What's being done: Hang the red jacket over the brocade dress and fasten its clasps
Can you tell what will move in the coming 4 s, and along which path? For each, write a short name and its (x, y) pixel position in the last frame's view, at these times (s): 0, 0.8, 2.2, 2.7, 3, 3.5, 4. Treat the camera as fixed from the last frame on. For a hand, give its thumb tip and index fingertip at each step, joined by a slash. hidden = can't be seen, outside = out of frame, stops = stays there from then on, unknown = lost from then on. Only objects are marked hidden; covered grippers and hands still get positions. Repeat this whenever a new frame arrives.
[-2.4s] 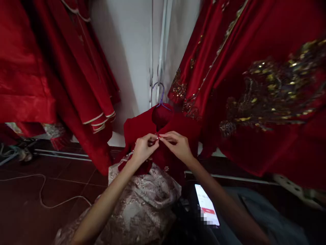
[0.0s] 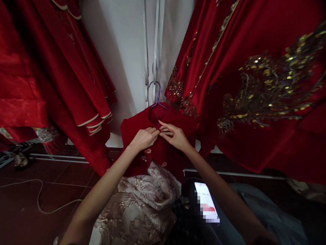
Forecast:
left hand: (158, 136)/(159, 136) (160, 142)/(164, 139) (139, 146)/(136, 143) (141, 148)/(137, 145) (140, 148)/(138, 144) (133, 143)/(141, 147) (136, 146)/(136, 146)
right hand: (161, 136)/(160, 121) (181, 157)/(186, 144) (149, 149)/(147, 146) (150, 149)/(148, 148) stops

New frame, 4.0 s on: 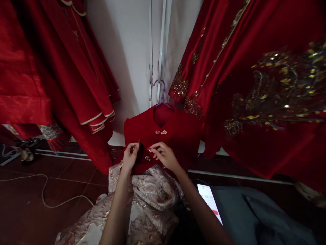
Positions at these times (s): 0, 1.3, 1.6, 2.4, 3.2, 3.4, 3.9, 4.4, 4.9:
left hand: (139, 146)/(139, 145) (141, 148)/(139, 142) (140, 146)/(139, 143) (150, 166)/(150, 159) (147, 164)/(146, 161) (148, 164)/(147, 161) (146, 163)/(144, 160) (146, 165)/(145, 160) (147, 166)/(147, 161)
right hand: (153, 151)/(152, 149) (144, 143)/(142, 140) (144, 144)/(143, 140) (164, 155)/(164, 157) (161, 163)/(163, 162) (163, 165)/(165, 161) (148, 160)/(149, 158) (150, 164)/(149, 162) (151, 163)/(149, 160)

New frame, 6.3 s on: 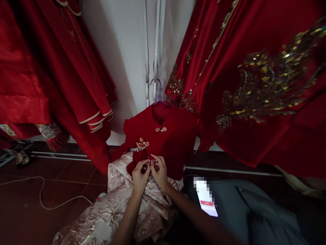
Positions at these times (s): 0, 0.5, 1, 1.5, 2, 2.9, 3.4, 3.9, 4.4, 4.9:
left hand: (149, 166)/(150, 161) (150, 166)/(150, 161) (152, 164)/(152, 160) (149, 162)/(148, 156) (154, 164)/(154, 161) (152, 163)/(151, 161) (145, 151)/(146, 151) (139, 143)/(142, 141) (140, 143)/(141, 141) (136, 137)/(147, 138)
right hand: (154, 163)/(152, 155) (152, 162)/(150, 153) (155, 158)/(151, 155) (156, 156)/(154, 153) (162, 160)/(161, 159) (154, 162)/(155, 159) (157, 163)/(157, 163) (151, 171)/(151, 169) stops

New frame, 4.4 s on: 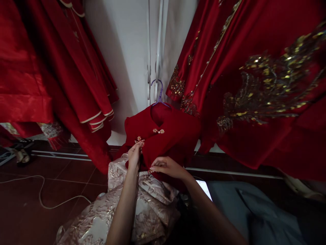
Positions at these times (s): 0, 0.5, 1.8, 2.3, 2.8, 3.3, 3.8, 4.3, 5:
red jacket with floral clasps: (161, 139) (162, 139) (164, 140) (160, 122) (158, 118) (143, 137) (124, 160) stops
pale pink brocade dress: (141, 203) (141, 203) (141, 203) (141, 203) (141, 203) (144, 184) (146, 184) (145, 185) (147, 187)
left hand: (141, 144)/(142, 141) (137, 137)/(148, 139) (155, 126)/(157, 119) (142, 124)/(140, 112) (132, 122)/(129, 113) unknown
right hand: (152, 170)/(152, 169) (153, 170)/(153, 169) (165, 117)/(162, 114) (161, 121)/(176, 118) (172, 119)/(181, 119) (186, 122)/(187, 126) (186, 119)/(184, 120) (198, 127)/(198, 129) (189, 117)/(188, 118)

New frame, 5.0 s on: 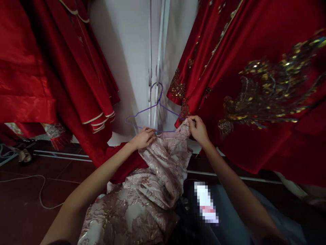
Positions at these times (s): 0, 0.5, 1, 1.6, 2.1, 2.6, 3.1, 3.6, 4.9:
red jacket with floral clasps: (126, 165) (126, 165) (126, 165) (126, 165) (126, 165) (126, 165) (124, 159) (131, 140) (131, 136)
pale pink brocade dress: (147, 189) (146, 187) (146, 186) (151, 186) (149, 185) (149, 183) (148, 183) (153, 181) (147, 180)
left hand: (155, 138)/(156, 138) (154, 142)/(155, 143) (153, 141)/(155, 143) (147, 134)/(148, 134) (126, 132)/(126, 133) (133, 122)/(135, 121) (121, 147)/(120, 147) (137, 109)/(135, 112) (141, 115)/(143, 116)
right hand: (190, 120)/(188, 120) (210, 119)/(209, 119) (210, 119)/(209, 120) (190, 114)/(189, 115) (190, 112)/(190, 117) (187, 115)/(188, 119) (187, 115)/(188, 120) (187, 118)/(189, 123) (155, 129)/(151, 132)

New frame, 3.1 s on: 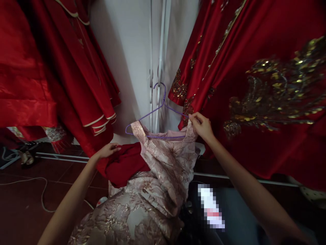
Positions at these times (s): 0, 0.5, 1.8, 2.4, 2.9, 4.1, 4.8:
red jacket with floral clasps: (126, 163) (132, 146) (133, 144) (133, 140) (144, 129) (160, 126) (160, 134)
left hand: (122, 150)/(121, 150) (138, 111)/(136, 114) (142, 117)/(145, 119) (145, 119)/(145, 119) (145, 118)/(145, 122) (140, 127)/(140, 126) (155, 143)/(155, 139)
right hand: (190, 117)/(191, 121) (190, 119)/(192, 125) (157, 132)/(153, 135) (161, 124)/(160, 118) (201, 115)/(196, 110) (176, 133)/(178, 130) (165, 141)/(164, 136)

